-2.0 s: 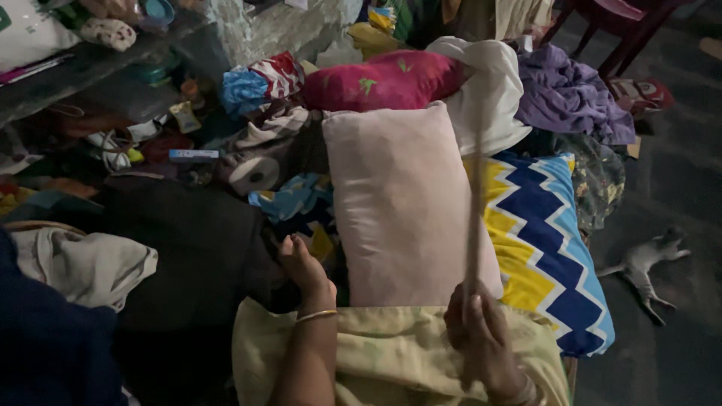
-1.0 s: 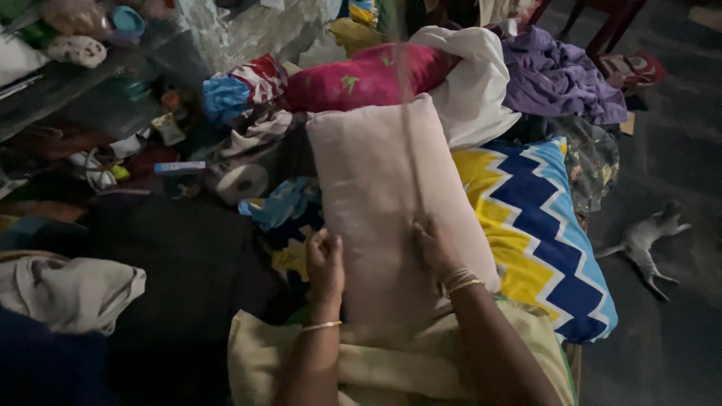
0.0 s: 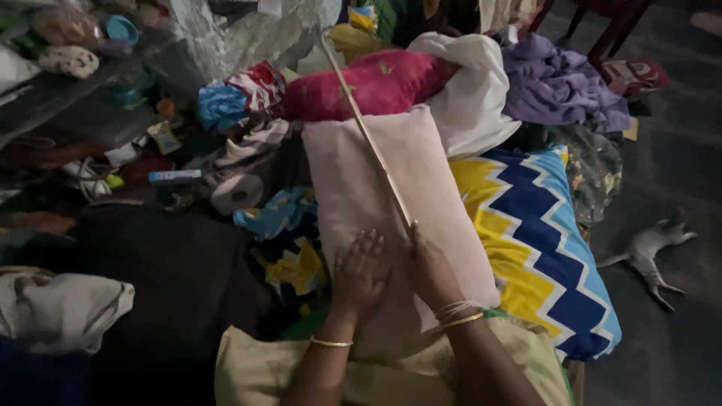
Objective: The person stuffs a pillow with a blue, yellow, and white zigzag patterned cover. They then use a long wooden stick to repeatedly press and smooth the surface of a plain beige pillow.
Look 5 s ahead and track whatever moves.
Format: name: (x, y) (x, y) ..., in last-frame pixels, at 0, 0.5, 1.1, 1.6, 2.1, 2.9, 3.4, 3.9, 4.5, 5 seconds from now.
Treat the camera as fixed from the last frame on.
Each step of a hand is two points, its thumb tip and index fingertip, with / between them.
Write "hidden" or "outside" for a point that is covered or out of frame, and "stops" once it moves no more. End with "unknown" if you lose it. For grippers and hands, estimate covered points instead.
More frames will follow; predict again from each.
long wooden stick: (368, 141) (517, 107) (459, 103) (389, 141) (345, 159) (310, 189) (443, 113) (388, 122) (400, 146) (499, 106)
left hand: (388, 268)/(380, 237) (401, 225)/(381, 192) (386, 189)/(366, 163) (378, 189)/(365, 166) (379, 193)/(363, 168) (377, 193)/(362, 169) stops
right hand: (412, 252)/(415, 221) (470, 237)/(492, 202) (461, 234)/(475, 204) (432, 253)/(430, 223) (407, 259)/(401, 232) (410, 267)/(393, 249) (448, 245)/(459, 222) (426, 251)/(428, 221) (442, 248)/(452, 209) (461, 237)/(487, 209)

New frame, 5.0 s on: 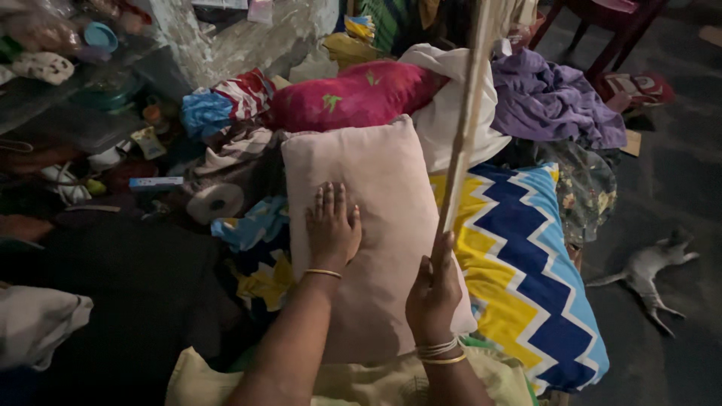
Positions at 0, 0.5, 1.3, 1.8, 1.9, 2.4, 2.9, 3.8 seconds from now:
long wooden stick: (466, 124) (404, 127) (452, 119) (425, 156) (436, 158) (466, 155) (513, 120) (467, 115)
plain beige pillow: (370, 237) (370, 237) (370, 237) (370, 237) (370, 237) (367, 233) (368, 231) (377, 179)
left hand: (356, 209)/(338, 183) (355, 208)/(338, 183) (355, 210)/(337, 186) (354, 208)/(335, 184) (354, 207)/(334, 183) (316, 235)/(290, 240) (319, 229)/(312, 225) (320, 226)/(312, 210)
right hand: (428, 259)/(451, 233) (418, 263)/(431, 228) (448, 254)/(465, 222) (437, 269)/(447, 239) (439, 262)/(450, 246) (460, 257)/(470, 257) (465, 255)/(467, 244) (458, 231)/(472, 204)

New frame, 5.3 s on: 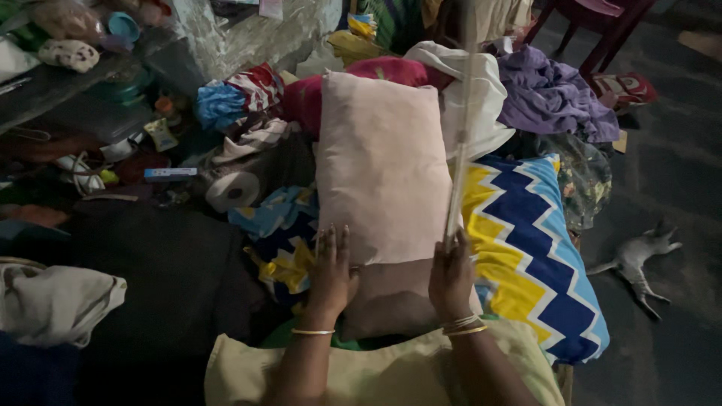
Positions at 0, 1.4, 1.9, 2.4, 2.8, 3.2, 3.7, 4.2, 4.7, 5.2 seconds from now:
long wooden stick: (465, 130) (531, 120) (399, 142) (481, 131) (384, 146) (457, 156) (432, 130) (342, 160) (376, 130) (273, 150)
left hand: (359, 266)/(344, 225) (356, 270)/(345, 227) (354, 270)/(341, 228) (355, 270)/(342, 226) (351, 270)/(340, 228) (354, 270)/(342, 227) (357, 271)/(340, 229) (350, 276)/(338, 229) (320, 242)/(298, 222) (250, 252)/(266, 230)
right hand: (438, 247)/(458, 226) (472, 232)/(472, 235) (417, 252)/(424, 255) (422, 254)/(424, 247) (417, 251)/(407, 264) (423, 251)/(432, 251) (415, 257)/(419, 247) (402, 264)/(407, 237) (402, 263)/(394, 265) (375, 271)/(376, 287)

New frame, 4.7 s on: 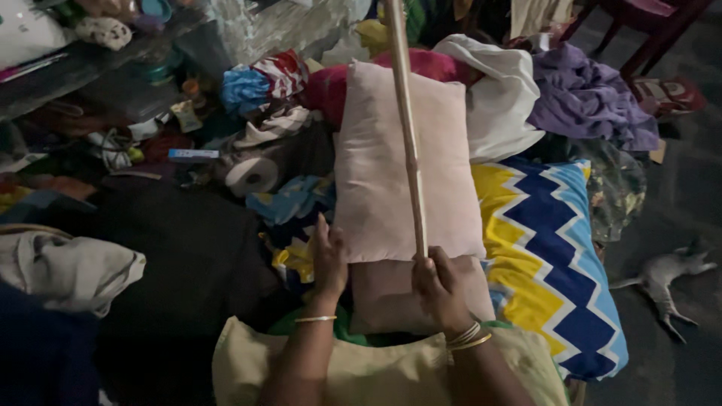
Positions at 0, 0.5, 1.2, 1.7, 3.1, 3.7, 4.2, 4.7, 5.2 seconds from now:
long wooden stick: (407, 124) (301, 137) (288, 196) (412, 143) (529, 134) (514, 134) (455, 147) (457, 177) (594, 144)
left hand: (341, 234)/(320, 212) (272, 238)/(288, 218) (271, 241)/(290, 213) (283, 236)/(305, 222) (334, 231)/(342, 226) (350, 235)/(353, 230) stops
right hand: (423, 261)/(415, 263) (395, 267)/(394, 283) (380, 284)/(382, 285) (421, 258)/(414, 272) (473, 250)/(455, 258) (475, 249)/(456, 262) (451, 241)/(438, 254) (453, 246)/(446, 263) (490, 249)/(468, 257)

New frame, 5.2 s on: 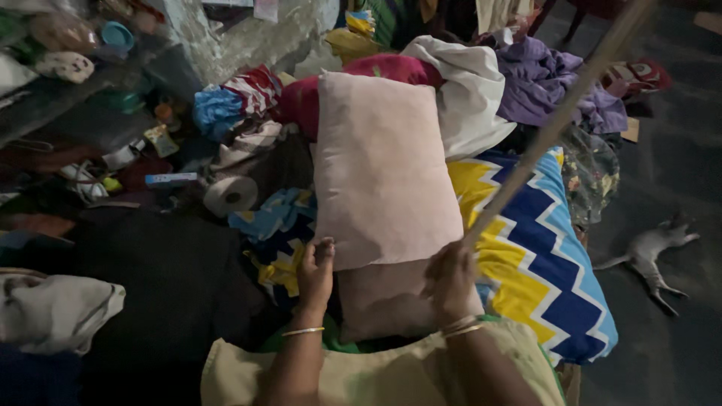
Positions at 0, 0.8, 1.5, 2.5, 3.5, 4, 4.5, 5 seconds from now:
long wooden stick: (549, 133) (376, 158) (365, 168) (351, 146) (298, 194) (255, 131) (188, 162) (229, 159)
left hand: (330, 245)/(331, 241) (324, 243)/(327, 240) (327, 243)/(327, 240) (327, 242)/(327, 242) (287, 244)/(295, 242) (265, 254)/(305, 234) (260, 260)/(302, 231) (256, 259)/(294, 230)
right hand: (462, 245)/(443, 255) (395, 254)/(391, 272) (393, 255)/(390, 272) (390, 263)/(384, 277) (388, 266)/(394, 273) (387, 260)/(387, 277) (381, 275)/(378, 291) (385, 266)/(383, 269)

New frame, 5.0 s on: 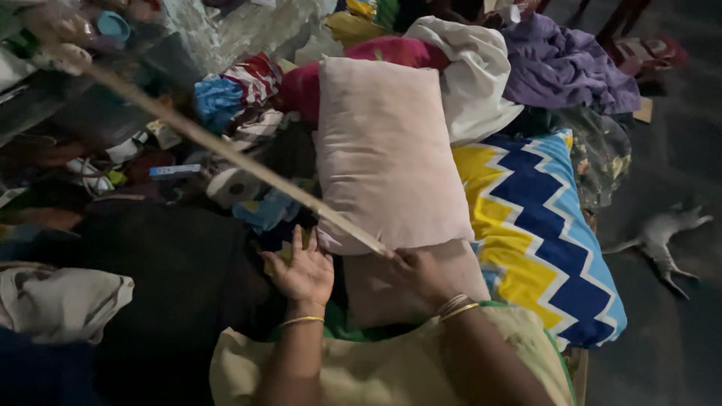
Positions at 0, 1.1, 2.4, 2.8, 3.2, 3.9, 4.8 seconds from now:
long wooden stick: (231, 155) (390, 135) (409, 141) (530, 123) (440, 127) (436, 140) (449, 127)
left hand: (262, 253)/(299, 224) (360, 247)/(328, 216) (395, 283)/(382, 234) (399, 275)/(395, 242) (411, 286)/(399, 240) (410, 281)/(409, 246) (400, 282)/(388, 235)
right hand: (390, 258)/(388, 260) (420, 237)/(412, 253) (435, 232)/(432, 245) (471, 234)/(462, 242) (448, 227)/(444, 237) (444, 228)/(440, 241) (442, 232)/(438, 243)

